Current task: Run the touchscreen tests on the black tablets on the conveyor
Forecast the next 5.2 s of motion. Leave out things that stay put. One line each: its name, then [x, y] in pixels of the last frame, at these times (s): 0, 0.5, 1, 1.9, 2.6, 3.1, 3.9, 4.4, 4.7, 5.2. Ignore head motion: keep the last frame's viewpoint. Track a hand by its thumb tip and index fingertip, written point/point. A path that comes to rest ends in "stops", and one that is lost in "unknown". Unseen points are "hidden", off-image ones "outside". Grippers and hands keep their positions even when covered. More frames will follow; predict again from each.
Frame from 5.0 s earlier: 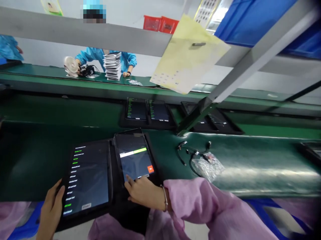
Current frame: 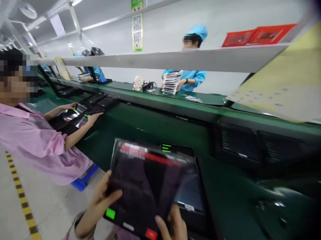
black tablet: [143, 190] [132, 162] stops
small memory card: hidden hidden [262, 197] [175, 140] stops
left hand: [116, 192]/[114, 173] [111, 160]/[112, 151] [124, 177]/[123, 161] [161, 199]/[161, 180] [121, 189]/[119, 176] [162, 211]/[167, 187] [160, 206]/[163, 181] [161, 206]/[161, 182] [162, 207]/[162, 182] [162, 202]/[160, 180]

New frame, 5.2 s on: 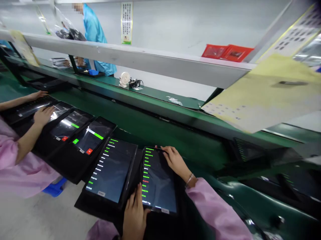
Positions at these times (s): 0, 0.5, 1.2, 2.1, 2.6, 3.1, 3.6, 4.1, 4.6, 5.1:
left hand: [141, 205]/[140, 184] [143, 203]/[139, 184] [149, 205]/[145, 183] [148, 205]/[145, 181] [148, 205]/[143, 183] [148, 206]/[144, 183] [148, 206]/[143, 182] [148, 206]/[143, 182] [119, 191]/[117, 176] [99, 177]/[95, 168]
right hand: [164, 152]/[160, 149] [164, 161]/[160, 157] [154, 143]/[154, 145] [154, 146]/[156, 147] [154, 146]/[156, 147] [154, 146]/[156, 148] [153, 146]/[156, 148] [153, 146]/[156, 148] [158, 145]/[158, 147] [164, 175]/[158, 171]

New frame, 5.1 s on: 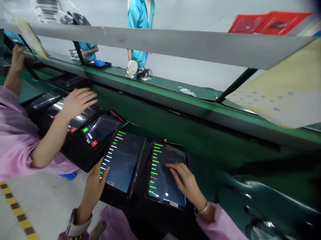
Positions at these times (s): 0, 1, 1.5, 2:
black tablet: [123, 162] [144, 173] [142, 176] [142, 176]
black tablet: [167, 174] [198, 192] [190, 197] [190, 197]
black foam tray: [143, 179] [166, 196] stops
small memory card: [166, 141] [193, 151] hidden hidden
left hand: [108, 168]/[104, 158] [126, 166]/[127, 153] [130, 184]/[124, 161] [128, 199]/[118, 173]
right hand: [174, 170]/[167, 165] [232, 185]/[235, 196] [149, 134]/[155, 137] [145, 135]/[147, 136]

